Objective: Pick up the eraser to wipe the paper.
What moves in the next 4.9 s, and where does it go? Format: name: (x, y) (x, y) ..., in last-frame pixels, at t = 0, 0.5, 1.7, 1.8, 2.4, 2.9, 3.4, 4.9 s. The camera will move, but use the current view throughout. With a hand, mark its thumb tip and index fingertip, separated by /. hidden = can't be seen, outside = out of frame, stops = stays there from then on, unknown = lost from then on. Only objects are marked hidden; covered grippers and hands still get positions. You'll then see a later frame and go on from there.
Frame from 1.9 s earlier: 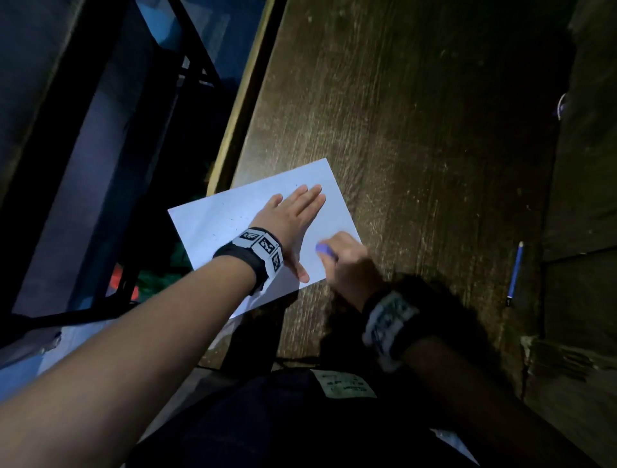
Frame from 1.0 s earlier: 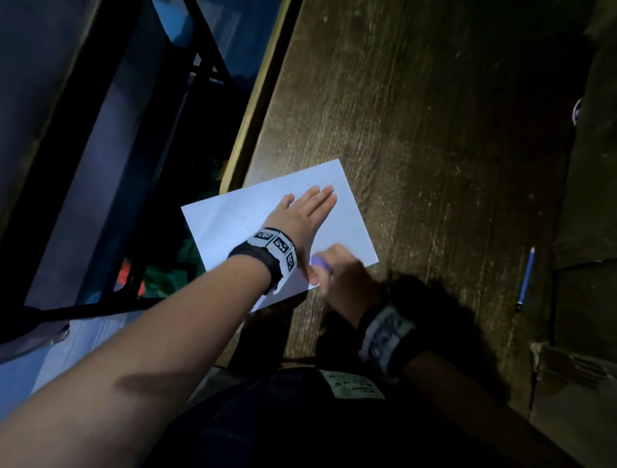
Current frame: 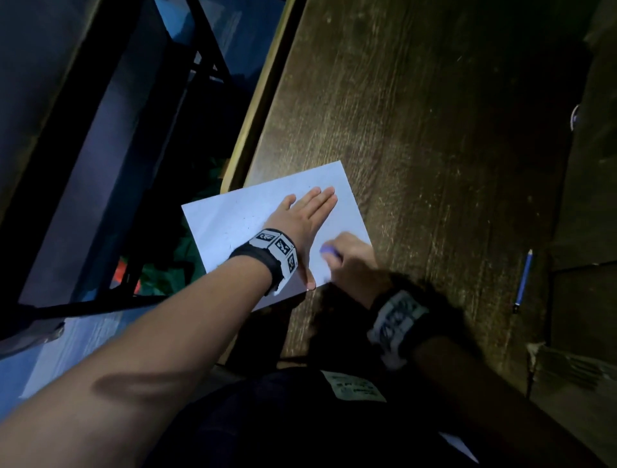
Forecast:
white sheet of paper: (281, 230) (281, 230) (281, 230) (282, 231) (272, 225) (314, 213) stops
small purple eraser: (330, 251) (341, 222) (323, 277) (334, 275) (354, 245) (328, 273) (344, 225) (354, 216)
left hand: (311, 287)/(331, 193) (313, 290)/(331, 193) (311, 287)/(330, 191) (309, 290)/(333, 196) (294, 275)/(292, 270) (326, 288)/(331, 213) (326, 293)/(330, 211) (328, 288)/(331, 208)
right hand: (326, 252)/(326, 253) (338, 224)/(335, 224) (321, 282)/(320, 280) (329, 276)/(328, 276) (351, 245)/(348, 244) (327, 274)/(324, 273) (342, 226)/(339, 226) (350, 217)/(349, 215)

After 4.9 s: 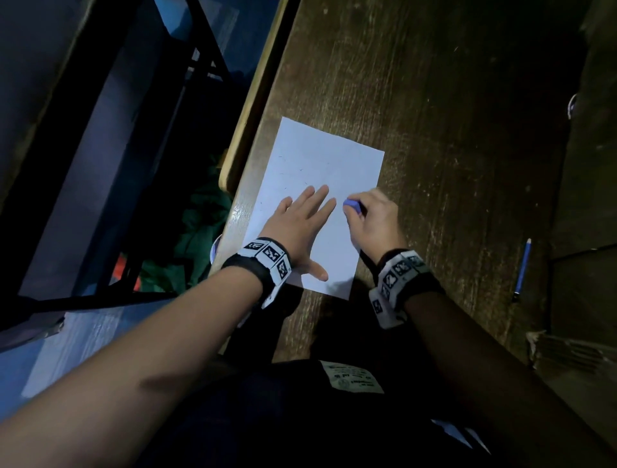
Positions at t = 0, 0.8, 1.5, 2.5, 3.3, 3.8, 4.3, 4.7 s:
small purple eraser: (353, 205) (351, 205) (350, 245) (368, 182) (353, 198) (356, 182) (356, 172) (351, 190)
left hand: (327, 276)/(330, 198) (327, 279)/(334, 197) (326, 280)/(337, 195) (328, 282)/(341, 191) (329, 276)/(341, 187) (331, 243)/(341, 167) (330, 247)/(338, 163) (332, 247)/(333, 160)
right hand: (349, 206)/(348, 204) (347, 207)/(345, 206) (347, 248)/(345, 251) (368, 184)/(364, 184) (351, 200)/(347, 199) (356, 183)/(351, 184) (356, 175)/(351, 174) (348, 191)/(345, 195)

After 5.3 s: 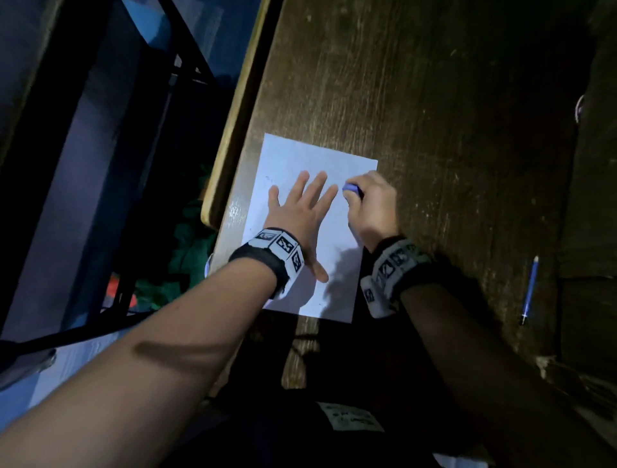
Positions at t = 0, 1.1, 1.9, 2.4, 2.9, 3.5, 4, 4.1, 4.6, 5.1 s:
white sheet of paper: (308, 223) (308, 223) (308, 223) (308, 223) (308, 223) (295, 233) stops
small purple eraser: (352, 189) (343, 257) (354, 198) (351, 204) (349, 211) (317, 250) (300, 242) (306, 215) (301, 239) (299, 291)
left hand: (325, 283)/(329, 185) (325, 280)/(333, 184) (326, 285)/(334, 185) (326, 285)/(335, 185) (324, 285)/(335, 184) (291, 299)/(282, 207) (291, 299)/(284, 207) (290, 300)/(287, 207) (289, 307)/(287, 207) (289, 312)/(299, 214)
right hand: (351, 196)/(347, 194) (346, 263)/(341, 260) (354, 206)/(350, 206) (352, 209)/(348, 207) (351, 218)/(346, 216) (316, 254)/(312, 250) (299, 242)/(298, 248) (304, 217)/(301, 220) (300, 245)/(296, 245) (301, 289)/(298, 289)

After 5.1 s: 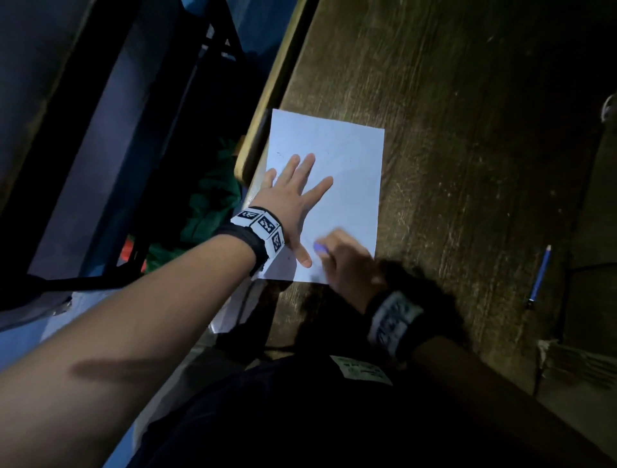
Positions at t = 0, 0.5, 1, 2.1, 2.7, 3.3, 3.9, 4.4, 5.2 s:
white sheet of paper: (318, 196) (318, 196) (318, 196) (315, 221) (317, 219) (317, 219) (317, 219) (344, 230) (359, 232)
small purple eraser: (321, 248) (332, 262) (344, 274) (373, 212) (362, 215) (365, 196) (366, 193) (388, 204) (350, 179)
left hand: (310, 267)/(327, 175) (310, 265)/(329, 170) (312, 265)/(330, 169) (353, 258)/(346, 182) (352, 259)/(347, 181) (351, 261)/(349, 180) (354, 259)/(348, 178) (345, 265)/(340, 193) (321, 256)/(330, 166)
right hand: (323, 247)/(320, 247) (335, 265)/(330, 264) (345, 278)/(340, 274) (368, 213)/(367, 209) (357, 215)/(354, 216) (365, 198)/(361, 195) (359, 194)/(357, 190) (383, 207)/(384, 199) (346, 180)/(345, 184)

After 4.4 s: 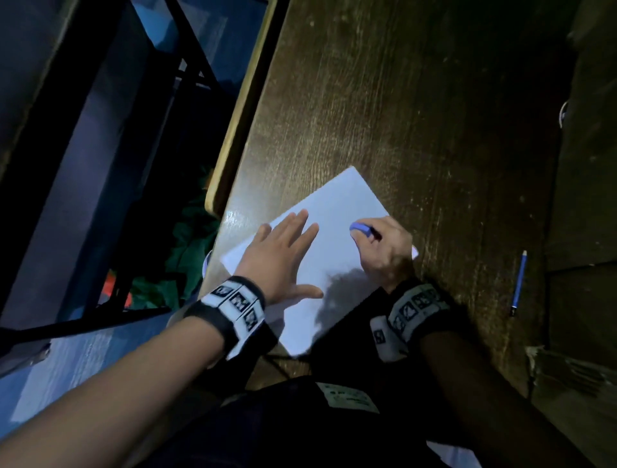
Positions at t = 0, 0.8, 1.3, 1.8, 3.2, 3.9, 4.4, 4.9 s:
white sheet of paper: (320, 259) (334, 259) (334, 259) (334, 259) (334, 259) (338, 268) (330, 267) (330, 267)
small purple eraser: (362, 229) (320, 208) (315, 196) (306, 238) (316, 302) (344, 249) (340, 238) (323, 222)
left hand: (323, 294)/(313, 222) (298, 287)/(301, 196) (299, 289)/(302, 192) (298, 292)/(300, 191) (298, 295)/(300, 191) (296, 285)/(317, 201) (322, 295)/(325, 198) (298, 299)/(312, 200)
right hand: (357, 232)/(357, 224) (317, 209)/(317, 213) (313, 195)/(311, 194) (307, 242)/(305, 245) (316, 302)/(315, 304) (339, 254)/(336, 250) (337, 241)/(334, 242) (320, 221)/(317, 221)

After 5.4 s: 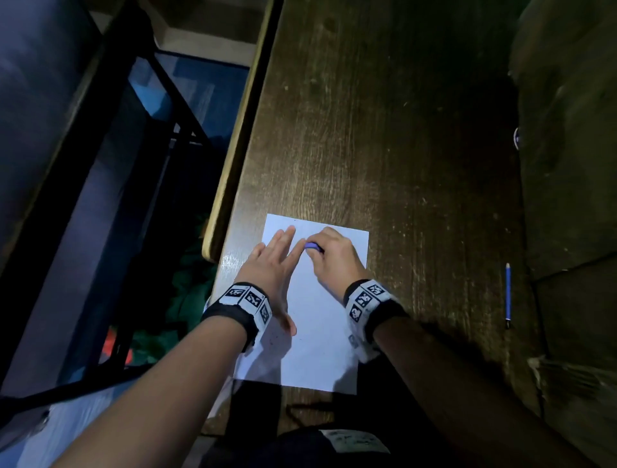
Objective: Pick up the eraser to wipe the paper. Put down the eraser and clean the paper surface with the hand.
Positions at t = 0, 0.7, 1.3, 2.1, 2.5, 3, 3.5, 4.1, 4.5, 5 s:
white sheet of paper: (306, 300) (306, 300) (306, 300) (306, 300) (326, 326) (256, 368) (232, 397) (284, 388) (312, 403) (321, 400)
small purple eraser: (313, 247) (298, 315) (329, 246) (337, 326) (410, 239) stops
left hand: (297, 332)/(301, 234) (297, 330)/(301, 235) (297, 332)/(302, 235) (297, 330)/(302, 236) (280, 334)/(317, 251) (267, 310)/(315, 313) (322, 348)/(330, 313) (346, 370)/(349, 330) (316, 343)/(312, 306) (305, 321)/(298, 287)
right hand: (313, 246)/(307, 246) (299, 313)/(297, 319) (327, 244)/(323, 246) (331, 329)/(330, 330) (408, 240)/(416, 230) (335, 298)/(346, 292) (347, 360)/(351, 374) (354, 366)/(362, 375) (355, 374)/(364, 387) (364, 366)/(370, 387)

